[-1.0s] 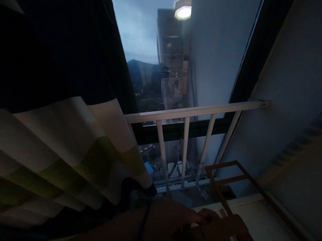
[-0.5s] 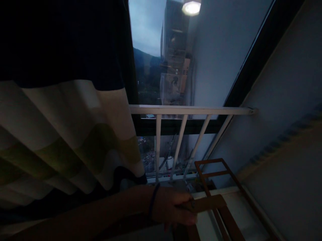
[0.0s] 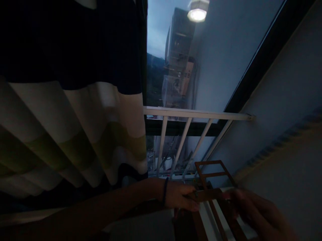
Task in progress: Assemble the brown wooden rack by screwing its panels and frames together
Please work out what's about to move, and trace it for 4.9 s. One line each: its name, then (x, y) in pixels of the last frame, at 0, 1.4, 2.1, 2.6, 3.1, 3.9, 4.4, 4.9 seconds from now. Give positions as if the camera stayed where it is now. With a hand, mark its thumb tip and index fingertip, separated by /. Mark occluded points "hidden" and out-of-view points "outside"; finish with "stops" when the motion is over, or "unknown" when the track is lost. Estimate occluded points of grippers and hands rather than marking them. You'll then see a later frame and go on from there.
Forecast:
small dark hex key: hidden hidden hidden (214, 219) hidden hidden (219, 218) (211, 207)
small dark screw: (190, 197) (193, 196) (193, 197) (192, 197) (194, 195) (196, 191) (195, 193) hidden
left hand: (199, 215)/(198, 209) (201, 217)/(197, 211) (200, 217)/(197, 211) (200, 218)/(199, 214) (192, 222)/(196, 211) (194, 229)/(195, 210) (191, 228)/(196, 211) (191, 224)/(197, 209)
right hand: (228, 197)/(224, 208) (206, 195)/(198, 199) (207, 200)/(196, 197) (197, 199)/(198, 208) (202, 207)/(196, 202) (199, 188)/(200, 185) (209, 203)/(212, 206) (199, 207)/(193, 207)

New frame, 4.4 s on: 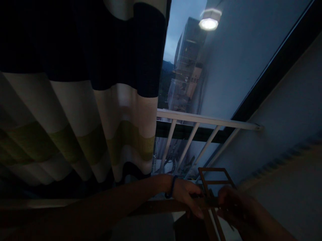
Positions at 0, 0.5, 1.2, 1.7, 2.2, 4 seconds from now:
small dark hex key: (229, 224) (221, 212) hidden hidden hidden hidden
left hand: (202, 230)/(205, 215) (201, 227)/(205, 214) (199, 232)/(205, 215) (199, 229)/(206, 216) (199, 231)/(204, 214) (195, 217)/(208, 213)
right hand: (219, 209)/(222, 212) (209, 211)/(202, 210) (214, 195)/(213, 199) (212, 222)/(203, 222) (206, 193)/(204, 205) unknown

